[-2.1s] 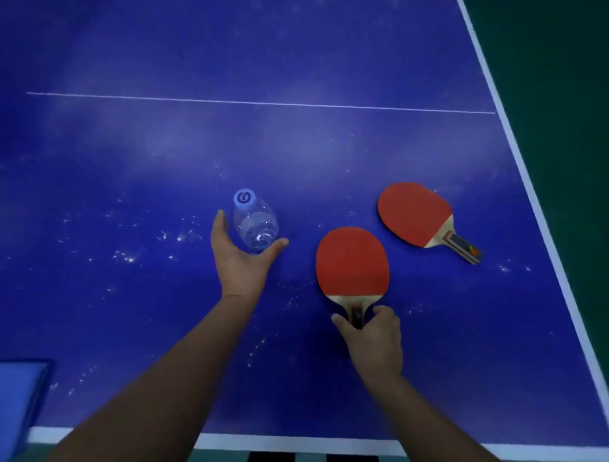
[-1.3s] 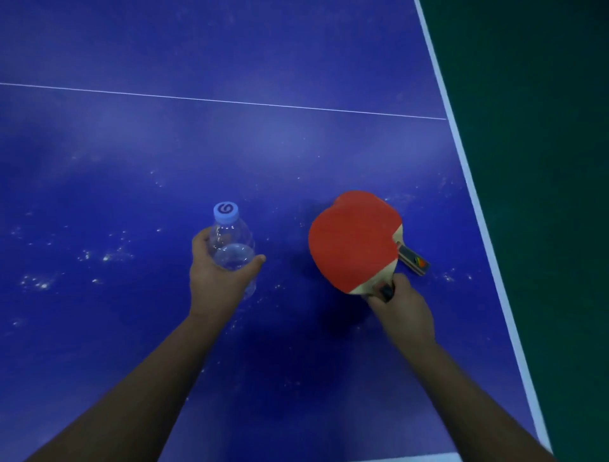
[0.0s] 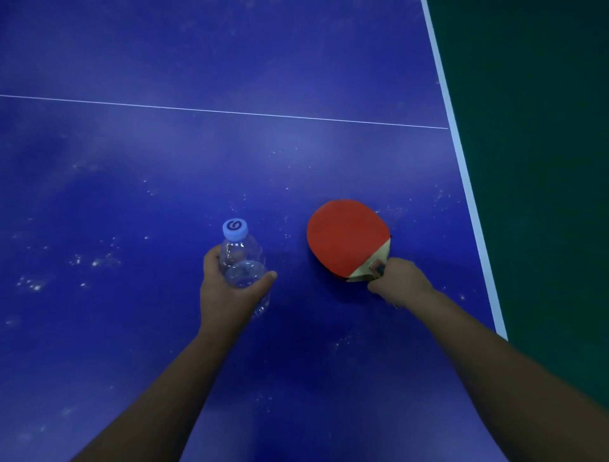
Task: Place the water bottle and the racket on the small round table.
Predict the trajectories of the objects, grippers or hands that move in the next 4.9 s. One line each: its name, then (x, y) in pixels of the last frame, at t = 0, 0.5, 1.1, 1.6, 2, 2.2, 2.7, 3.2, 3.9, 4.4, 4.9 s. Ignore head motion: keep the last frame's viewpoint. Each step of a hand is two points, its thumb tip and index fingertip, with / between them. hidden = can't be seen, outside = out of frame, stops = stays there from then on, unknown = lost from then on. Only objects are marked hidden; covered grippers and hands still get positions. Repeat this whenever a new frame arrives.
clear plastic water bottle: (244, 264) (254, 325) outside outside outside outside outside outside outside outside outside
red table tennis racket: (349, 240) (383, 331) outside outside outside outside outside outside outside outside outside
red table tennis racket: (346, 248) (372, 330) outside outside outside outside outside outside outside outside outside
left hand: (273, 277)/(236, 250) (284, 350)/(251, 301) outside outside outside outside outside outside outside outside outside
right hand: (379, 289)/(386, 287) (383, 411)/(396, 414) outside outside outside outside outside outside outside outside outside

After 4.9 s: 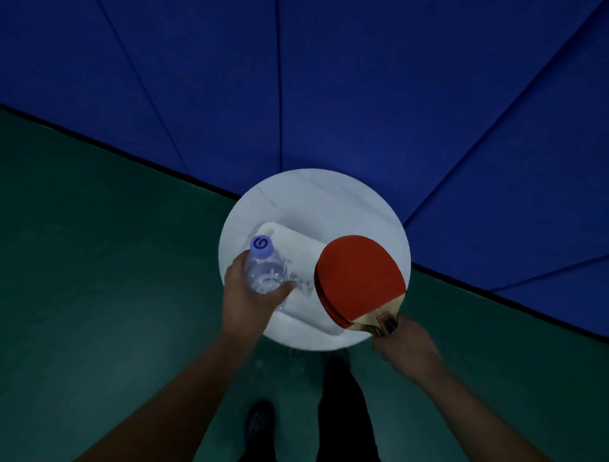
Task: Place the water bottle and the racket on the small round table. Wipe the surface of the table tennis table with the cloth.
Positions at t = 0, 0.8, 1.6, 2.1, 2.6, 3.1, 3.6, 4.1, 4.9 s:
clear plastic water bottle: (265, 270) (294, 186) (297, 188) (297, 191) (297, 191) hidden hidden hidden hidden
red table tennis racket: (362, 281) (332, 197) (332, 200) (332, 200) (332, 200) hidden hidden hidden hidden
red table tennis racket: (356, 289) (331, 204) (331, 206) (331, 208) (331, 208) hidden hidden hidden hidden
left hand: (297, 286)/(262, 254) (311, 196)/(287, 179) (316, 195)/(288, 182) (315, 220)/(280, 213) (272, 376)/(239, 377) outside unknown
right hand: (373, 343)/(384, 338) (346, 225)/(352, 221) (345, 226)/(354, 220) (348, 222)/(355, 209) (310, 317)/(299, 289) outside unknown

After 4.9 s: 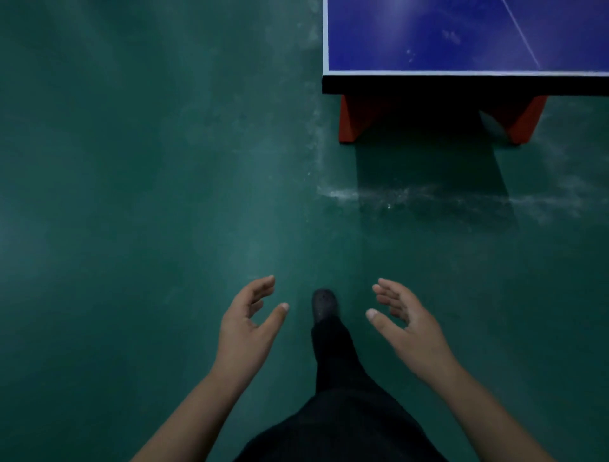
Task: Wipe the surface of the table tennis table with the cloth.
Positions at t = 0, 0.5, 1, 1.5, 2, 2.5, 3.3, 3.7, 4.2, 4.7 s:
left hand: (283, 307)/(275, 282) (258, 100)/(250, 79) outside outside outside outside outside outside outside outside
right hand: (367, 315)/(375, 284) (311, 103)/(312, 82) (285, 4)/outside outside outside outside outside outside outside outside

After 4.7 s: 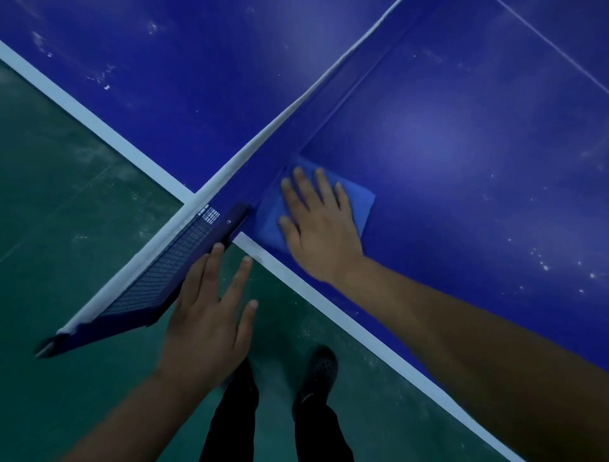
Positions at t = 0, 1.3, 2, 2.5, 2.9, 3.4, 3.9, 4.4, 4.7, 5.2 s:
folded blue cloth: (315, 210) (358, 274) (443, 231) (399, 206) (346, 186) (384, 126) (404, 147) (400, 160) (496, 158) (490, 191)
left hand: (248, 298)/(238, 260) (289, 282)/(277, 241) (335, 236)/(310, 198) (336, 221)/(310, 199) (324, 221)/(291, 198) (329, 222)/(309, 194) (332, 226)/(318, 199) (332, 227)/(318, 198) (331, 226)/(316, 197) (337, 226)/(322, 195)
right hand: (285, 216)/(290, 184) (326, 280)/(339, 248) (421, 213)/(442, 195) (377, 208)/(378, 180) (325, 203)/(313, 174) (363, 119)/(366, 92) (384, 146)/(387, 118) (382, 165)/(380, 137) (481, 144)/(495, 123) (473, 181)/(482, 159)

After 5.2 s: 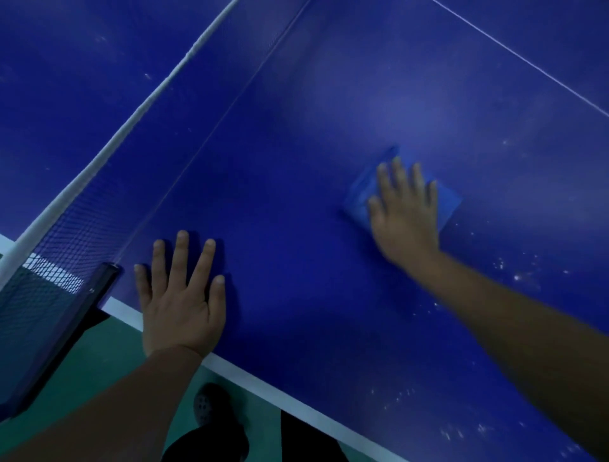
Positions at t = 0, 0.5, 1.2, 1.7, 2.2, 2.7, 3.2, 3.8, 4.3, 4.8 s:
folded blue cloth: (402, 200) (397, 233) (420, 282) (400, 336) (388, 369) (443, 427) (457, 438) (456, 330) (350, 334) (374, 376)
left hand: (216, 275)/(201, 241) (224, 278)/(209, 244) stops
right hand: (374, 196)/(386, 168) (368, 238)/(372, 206) (390, 283)/(395, 249) (369, 333)/(380, 295) (357, 364)/(373, 326) (424, 406)/(451, 383) (450, 409)/(483, 401) (437, 307)/(463, 287) (321, 331)/(333, 295) (345, 378)/(351, 339)

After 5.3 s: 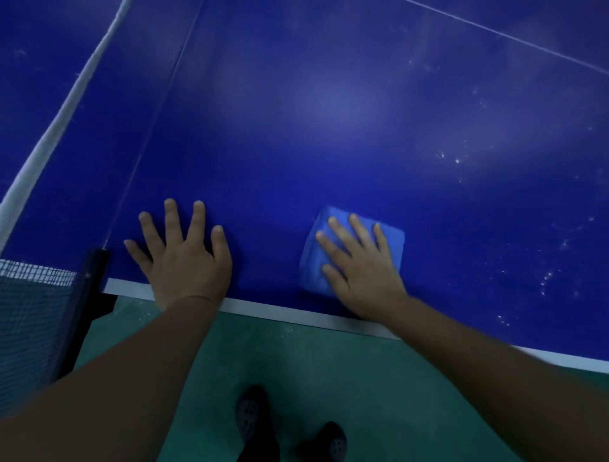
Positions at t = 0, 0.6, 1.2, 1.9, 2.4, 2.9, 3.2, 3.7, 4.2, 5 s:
folded blue cloth: (352, 253) (318, 146) (280, 48) (281, 38) (242, 4) outside outside outside outside (383, 18)
left hand: (216, 228)/(194, 203) (212, 226)/(191, 199) (222, 94)/(199, 75) (226, 109)/(206, 79) (229, 116)/(221, 95) (227, 104)/(220, 96) (227, 108)/(219, 95) (228, 104)/(218, 91) (229, 114)/(218, 95) (229, 109)/(218, 92)
right hand: (326, 263)/(322, 234) (293, 157)/(286, 133) (261, 57)/(249, 34) (259, 40)/(255, 24) (221, 8)/outside outside outside outside outside outside

